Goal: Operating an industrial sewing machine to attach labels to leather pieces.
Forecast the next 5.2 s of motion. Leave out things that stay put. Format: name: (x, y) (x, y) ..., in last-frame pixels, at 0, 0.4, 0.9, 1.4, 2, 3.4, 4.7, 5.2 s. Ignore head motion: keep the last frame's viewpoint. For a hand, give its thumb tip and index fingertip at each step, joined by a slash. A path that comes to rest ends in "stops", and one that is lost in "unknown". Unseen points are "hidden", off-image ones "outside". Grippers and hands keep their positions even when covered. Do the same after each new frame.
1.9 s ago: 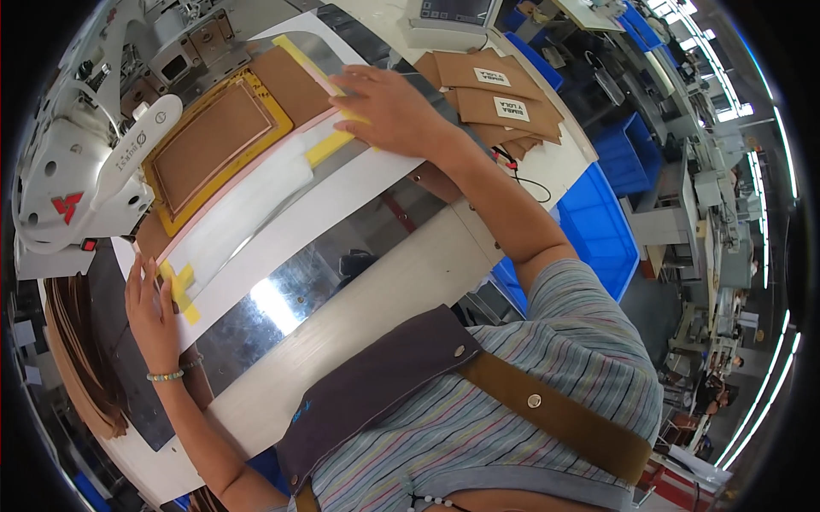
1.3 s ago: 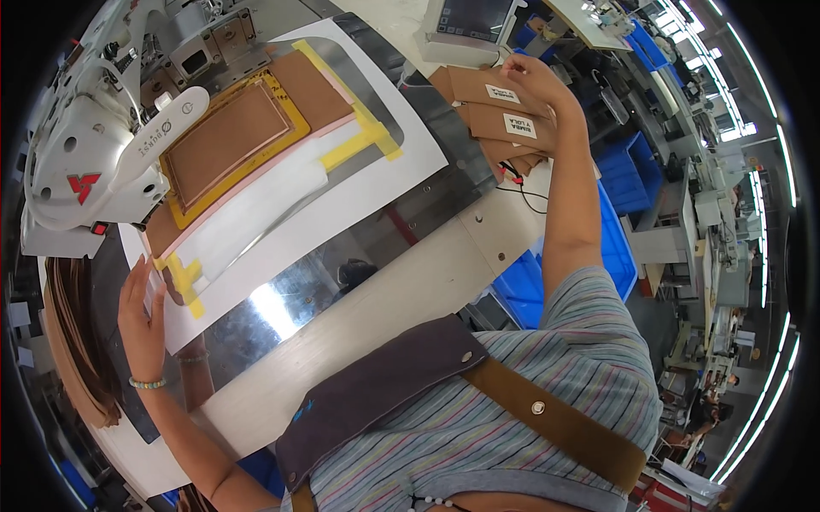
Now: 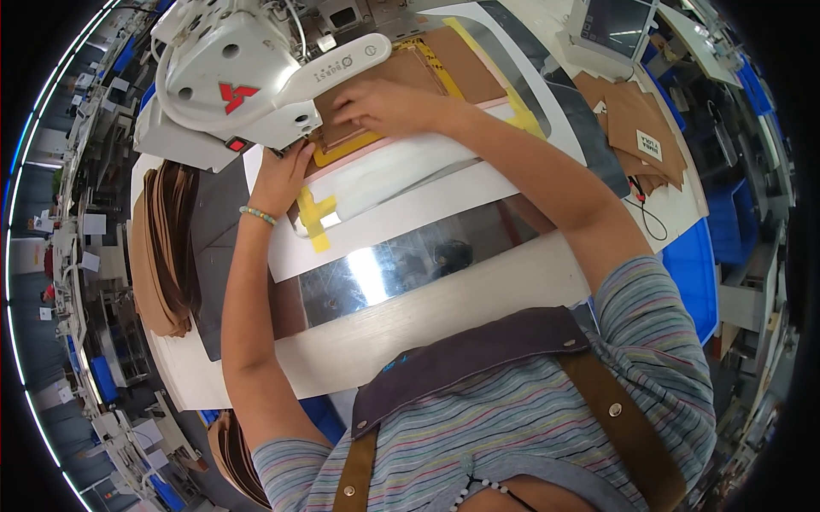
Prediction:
small brown leather patch with white label: (365, 92) (389, 84) (381, 80) (374, 87) (388, 103) (395, 144) (348, 164) (314, 181)
large brown leather panel: (397, 92) (397, 92) (397, 92) (397, 92) (397, 92) (390, 140) (342, 165) (312, 177)
left hand: (307, 151)/(308, 131) (312, 132)/(320, 111) (280, 143)/(284, 121) (284, 130)/(292, 111) (294, 142)/(295, 124) (351, 189)/(351, 154) (364, 183)/(361, 153) (351, 183)/(347, 156)
right hand: (357, 118)/(339, 118) (355, 131)/(328, 141) (354, 129)/(332, 140) (340, 138)/(324, 147) (362, 138)/(345, 142) (452, 124)/(435, 106) (401, 148)/(389, 129) (366, 165)/(363, 146)

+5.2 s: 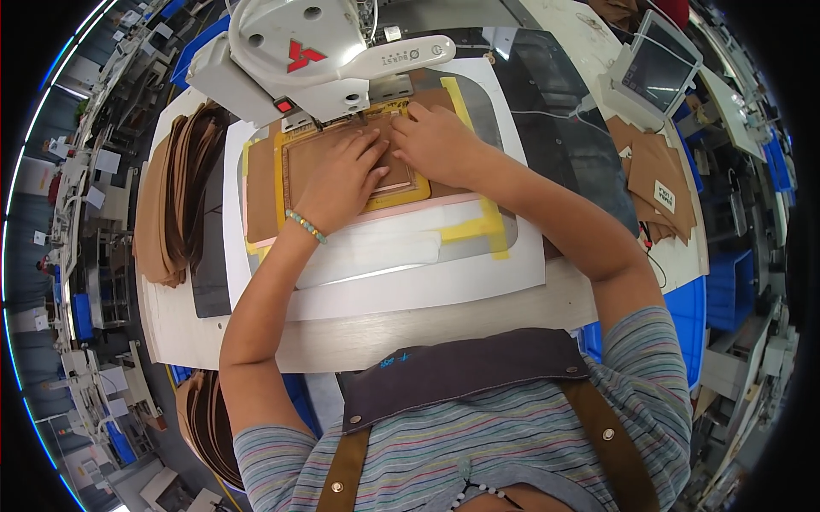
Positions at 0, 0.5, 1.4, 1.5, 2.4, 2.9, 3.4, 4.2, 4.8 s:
small brown leather patch with white label: (348, 159) (313, 168) (313, 169) (313, 169) (312, 140) (312, 127) (314, 131) (314, 131) (361, 118)
large brown leather panel: (346, 156) (318, 167) (319, 165) (319, 165) (320, 136) (320, 124) (322, 127) (375, 108) (358, 123)
left hand: (381, 171)/(383, 144) (361, 168)/(363, 142) (351, 213)/(363, 183) (351, 212)/(364, 182) (350, 169)/(360, 145) (339, 144)/(351, 127) (243, 156)/(234, 142) (292, 144)/(280, 141) (274, 127)/(279, 136)
right hand: (399, 158)/(400, 139) (383, 171)/(383, 150) (397, 214)/(378, 196) (396, 215)/(376, 196) (394, 189)/(384, 159) (402, 175)/(397, 159) (421, 167)/(416, 126) (416, 181)/(410, 156) (409, 182)/(415, 166)

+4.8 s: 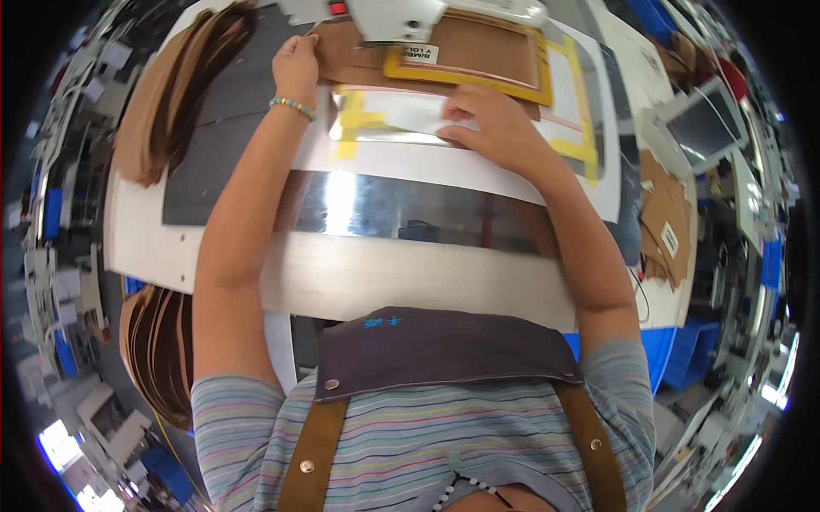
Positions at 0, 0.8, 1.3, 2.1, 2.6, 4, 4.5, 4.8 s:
small brown leather patch with white label: (423, 51) (128, 348) (126, 341) (128, 331) (134, 333) hidden hidden hidden
large brown leather panel: (420, 54) (130, 351) (129, 343) (134, 337) (136, 336) (135, 345) stops
thin white backing sheet: hidden hidden hidden hidden (463, 96) (494, 52) (499, 54) (490, 53)
stack of labelled brown leather panels: (156, 352) (156, 352) (160, 351) (158, 339) (162, 345) (157, 332) stops
left hand: (317, 36)/(318, 46) (146, 409)/(145, 412) (134, 335)/(130, 334) (148, 312)/(124, 320) (130, 324)/(115, 322) (411, 118)/(399, 76) unknown
right hand: (445, 133)/(455, 120) (469, 110)/(470, 106) (472, 111)/(471, 107) (470, 117)/(470, 112) (490, 82)/(491, 80) (524, 79)/(527, 76) (528, 79)/(525, 79) (534, 87)/(533, 94)

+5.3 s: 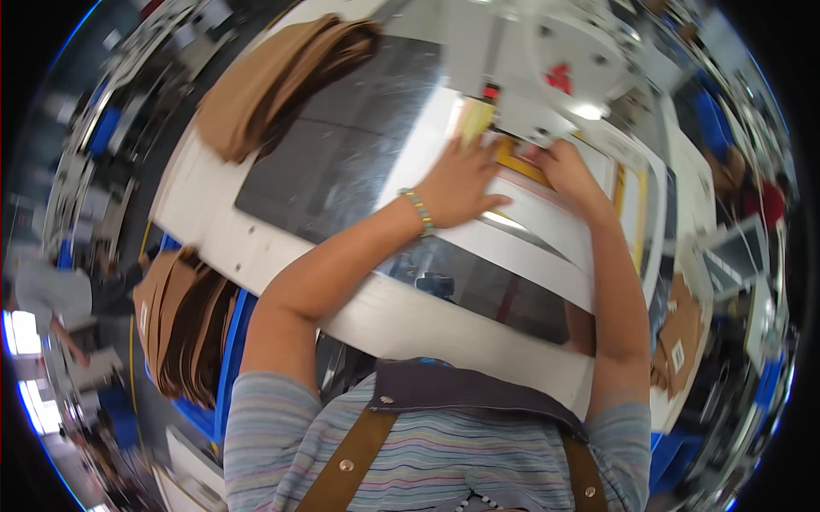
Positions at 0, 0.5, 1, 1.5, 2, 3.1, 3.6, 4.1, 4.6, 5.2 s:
small brown leather patch with white label: (145, 314) (145, 314) (145, 314) (145, 314) (150, 334) hidden hidden hidden hidden hidden
large brown leather panel: (151, 314) (151, 314) (151, 314) (151, 314) (153, 338) hidden hidden hidden hidden hidden
large brown leather panel: hidden (240, 88) (239, 88) (351, 143) (368, 140) stops
thin white backing sheet: (577, 166) (562, 157) stops
blue plastic bin: (218, 358) (218, 358) (218, 358) (218, 358) (218, 358) (218, 358) (204, 352) (214, 336) (217, 331) (211, 333)
stack of labelled brown leather panels: (186, 326) (186, 326) (186, 326) (186, 326) (188, 327) (192, 333) (194, 336) (199, 315) (200, 321) (193, 321)
left hand: (505, 200)/(497, 159) (272, 69)/(268, 69) (255, 48)/(258, 43) (353, 208)/(359, 191) (172, 277)/(154, 284) (184, 327)/(163, 327) (148, 400)/(138, 397) (172, 358)/(167, 362) (144, 391)/(148, 383) (207, 330)/(172, 322)
right hand: (536, 155)/(526, 152) (616, 172)/(608, 167) (612, 186)/(605, 183) (588, 191)/(579, 182) (557, 219)/(544, 210) (553, 213)/(541, 201) stops

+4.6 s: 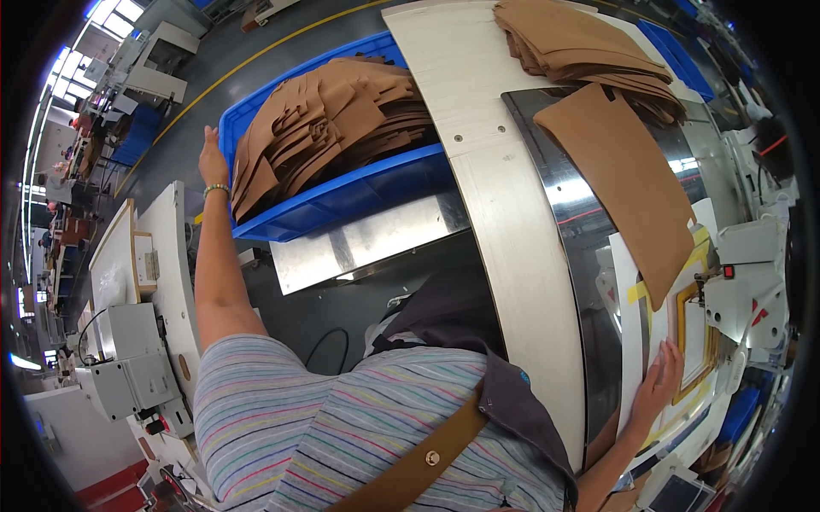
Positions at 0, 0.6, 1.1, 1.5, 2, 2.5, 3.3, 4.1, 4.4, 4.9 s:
large brown leather panel: (624, 182) (624, 182) (624, 182) (624, 182) (624, 182) (624, 182) (629, 192) (617, 173) (618, 170) (651, 222)
blue plastic bin: (333, 151) (334, 148) (334, 148) (334, 148) (330, 144) (396, 183) stops
stack of labelled brown leather panels: (327, 128) (326, 122) (331, 119) (331, 122) (346, 110) stops
left hand: (209, 127)/(216, 126) (338, 142)/(313, 103) (352, 74)/(339, 61) (382, 113)/(362, 75) (227, 115)/(219, 110) (427, 61)/(469, 33) (625, 255)/(651, 258) (566, 144)/(578, 143) (549, 123)/(559, 123) (610, 155)/(628, 165)
right hand: (663, 362)/(667, 345) (661, 360)/(664, 342) (660, 359)/(664, 341) (662, 359)/(666, 341) (663, 360)/(666, 340) (705, 383)/(712, 367) (667, 381)/(672, 371) (642, 282)/(643, 282) (648, 290)/(649, 289) (664, 341)/(663, 346)

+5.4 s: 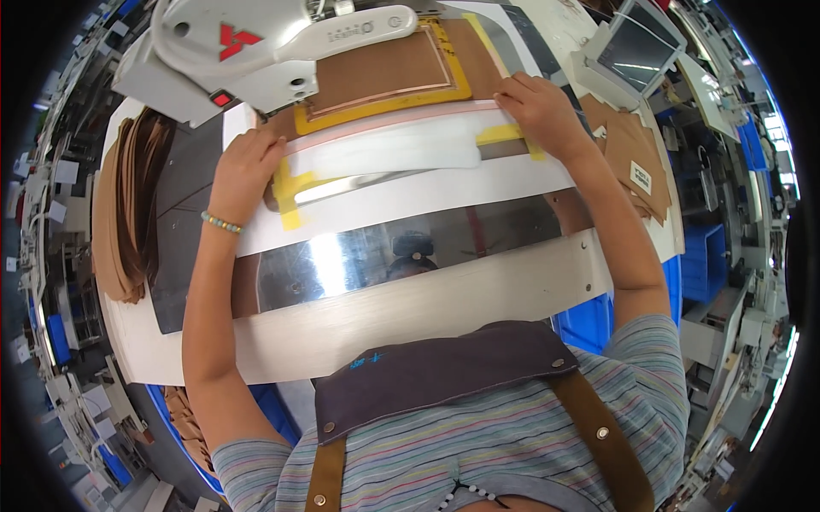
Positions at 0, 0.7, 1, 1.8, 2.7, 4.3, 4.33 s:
small brown leather patch with white label: (635, 170) (635, 170) (635, 170) (635, 170) (635, 170) (374, 78) (372, 78)
left hand: (270, 160)/(284, 139) (276, 171)/(277, 136) (275, 177)/(273, 142) (281, 179)/(266, 145) (259, 184)/(257, 149) (307, 109)/(306, 98) (300, 108)/(298, 98)
right hand: (511, 108)/(510, 104) (501, 129)/(502, 97) (498, 127)/(498, 96) (506, 126)/(498, 97) (618, 112)/(620, 94) (364, 102)/(341, 102) (360, 102)/(336, 104)

